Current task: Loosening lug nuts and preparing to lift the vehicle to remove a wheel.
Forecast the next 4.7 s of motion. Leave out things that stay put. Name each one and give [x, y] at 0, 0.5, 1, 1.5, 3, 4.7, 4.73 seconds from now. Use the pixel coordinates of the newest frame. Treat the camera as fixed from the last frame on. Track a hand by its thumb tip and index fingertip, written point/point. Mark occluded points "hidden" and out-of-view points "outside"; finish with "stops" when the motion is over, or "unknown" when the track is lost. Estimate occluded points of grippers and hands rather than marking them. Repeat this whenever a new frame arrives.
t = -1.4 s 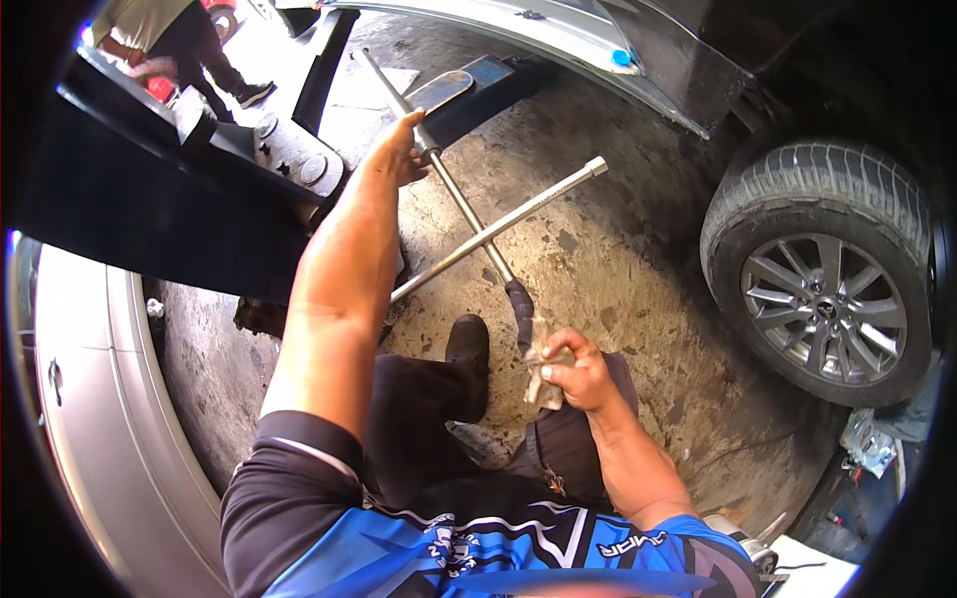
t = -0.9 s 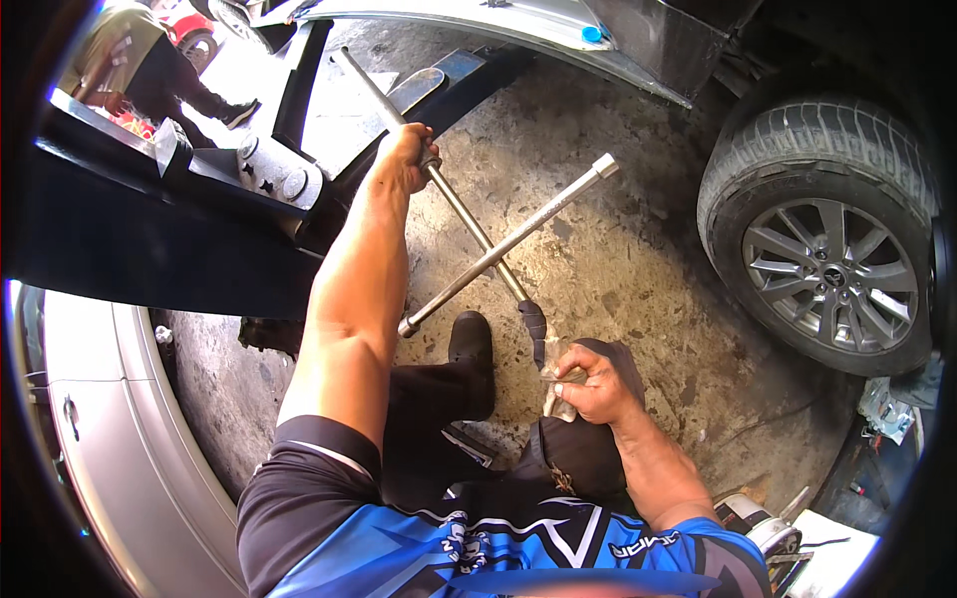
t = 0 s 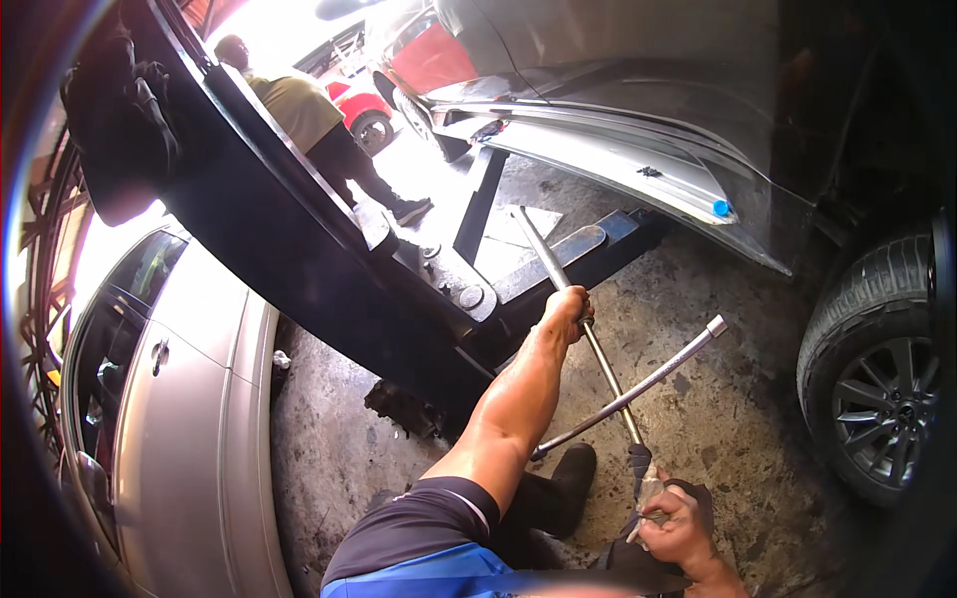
chrome cross lug wrench: [621, 401] [621, 407] [615, 398] [610, 403] [630, 412] [781, 540] [784, 540]
metal extension pipe: [547, 260] [545, 262] [546, 261] [543, 263] [625, 229] [583, 372] [578, 385]
left hand: [585, 293]/[586, 295] [582, 294]/[584, 297] [579, 283]/[577, 294] [570, 276]/[569, 290] [653, 294]/[642, 281] [529, 413]/[529, 401] [528, 426]/[526, 413]
right hand: [648, 523]/[650, 513] [647, 526]/[650, 523] [642, 517]/[645, 507] [632, 527]/[633, 516] [659, 413]/[659, 392] [778, 546]/[790, 530] [780, 546]/[795, 528]

